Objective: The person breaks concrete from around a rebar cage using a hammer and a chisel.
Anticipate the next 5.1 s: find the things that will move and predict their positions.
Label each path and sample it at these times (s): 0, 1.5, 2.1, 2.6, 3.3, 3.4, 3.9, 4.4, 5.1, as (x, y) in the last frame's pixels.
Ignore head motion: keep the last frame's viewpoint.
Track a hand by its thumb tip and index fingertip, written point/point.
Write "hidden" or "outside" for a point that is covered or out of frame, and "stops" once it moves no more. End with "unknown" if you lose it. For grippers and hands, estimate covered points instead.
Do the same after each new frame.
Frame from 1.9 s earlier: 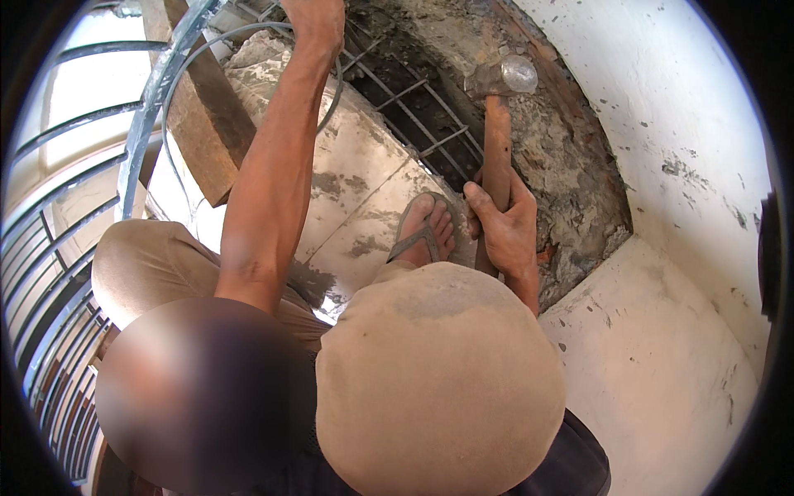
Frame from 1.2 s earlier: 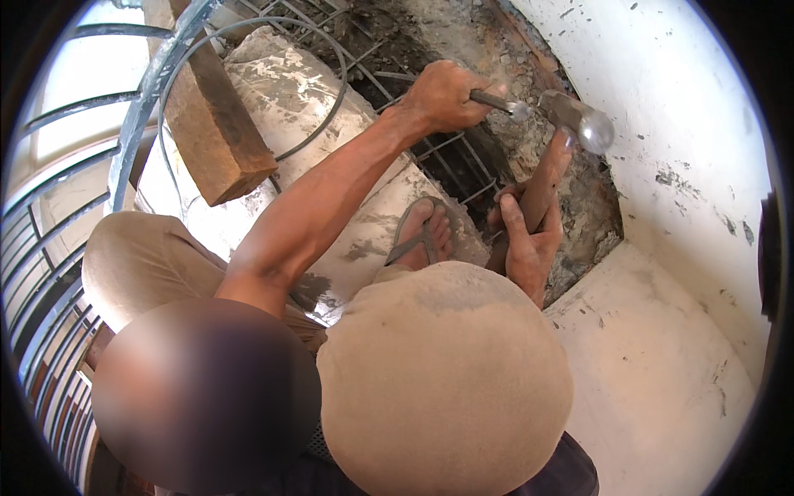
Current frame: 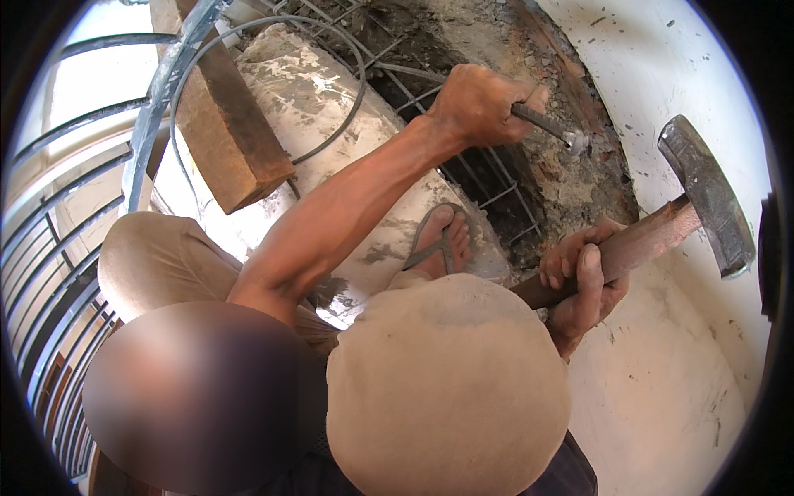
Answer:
wooden-handled sledgehammer: (639, 243) (479, 186) (647, 256) (642, 250) (570, 153) (662, 176) (608, 135) (692, 271) (700, 306)
long steel chisel: (496, 104) (435, 110) (469, 94) (489, 64) (447, 41) (448, 35) (446, 39) (459, 72) (448, 29)
left hand: (540, 95)/(514, 104) (477, 113)/(472, 101) (554, 114)/(529, 116) (581, 72)/(560, 75) (522, 6)/(502, 16) outside/(494, 6) (518, 16)/(498, 27) (551, 55)/(520, 71) outside
right hand: (592, 246)/(592, 231) (468, 229)/(470, 228) (617, 251)/(610, 255) (599, 251)/(596, 250) (524, 186)/(538, 179) (589, 198)/(595, 189) (561, 173)/(565, 185) (669, 238)/(662, 233) (730, 266)/(712, 248)

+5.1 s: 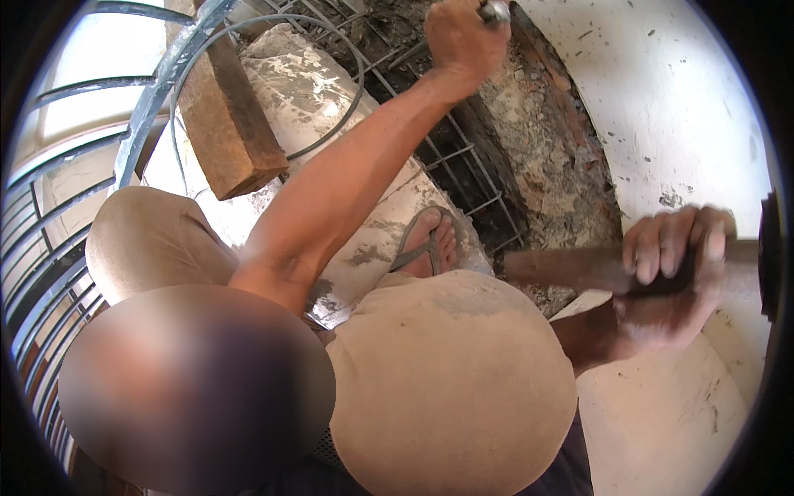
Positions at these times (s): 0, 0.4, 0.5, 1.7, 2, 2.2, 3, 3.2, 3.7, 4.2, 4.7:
wooden-handled sledgehammer: (689, 268) (646, 122) (677, 206) (692, 226) (545, 129) (686, 287) (533, 102) (585, 119) (504, 125) (519, 112) (534, 180)
long steel chisel: (444, 36) (393, 41) (405, 21) (420, 28) (416, 31) (423, 39) (428, 40) (412, 41) (407, 39) (420, 37) (406, 13)
left hand: outside/(491, 7) outside outside (494, 22)/(472, 12) (489, 44)/(479, 31) (494, 36)/(475, 24) (497, 53)/(503, 34) (479, 47)/(463, 32) (467, 44)/(471, 33) (491, 44)/(464, 40) outside/(433, 16)
right hand: (712, 225)/(692, 214) (606, 86)/(603, 138) (682, 82)/(663, 132) (757, 193)/(729, 184) (521, 151)/(526, 175) (725, 235)/(721, 202) (502, 136)/(508, 157) (552, 154)/(557, 182) (482, 161)/(486, 178) (520, 136)/(523, 148) (506, 192)/(507, 184)

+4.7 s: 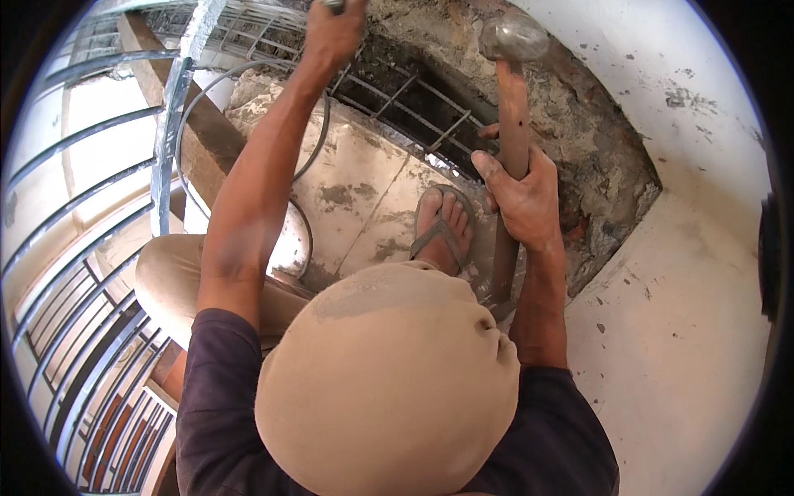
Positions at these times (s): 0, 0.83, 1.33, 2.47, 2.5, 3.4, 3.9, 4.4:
wooden-handled sledgehammer: (514, 130) (562, 126) (519, 116) (522, 106) (571, 102) (482, 92) (595, 92) (560, 91)
long steel chisel: (334, 19) (400, 60) (410, 69) (406, 63) (404, 62) (387, 43) stops
left hand: outside/(362, 9) (462, 44)/(433, 44) (466, 62)/(444, 47) (455, 55)/(433, 42) (454, 52)/(433, 38) (433, 39)/(435, 28) (421, 39)/(411, 34) (427, 47)/(405, 26)
right hand: (482, 153)/(488, 143) (515, 149)/(522, 160) (491, 150)/(496, 159) (485, 162)/(487, 168) (516, 162)/(518, 165) (485, 105)/(483, 116) (554, 111)/(552, 106) (515, 101)/(527, 119)

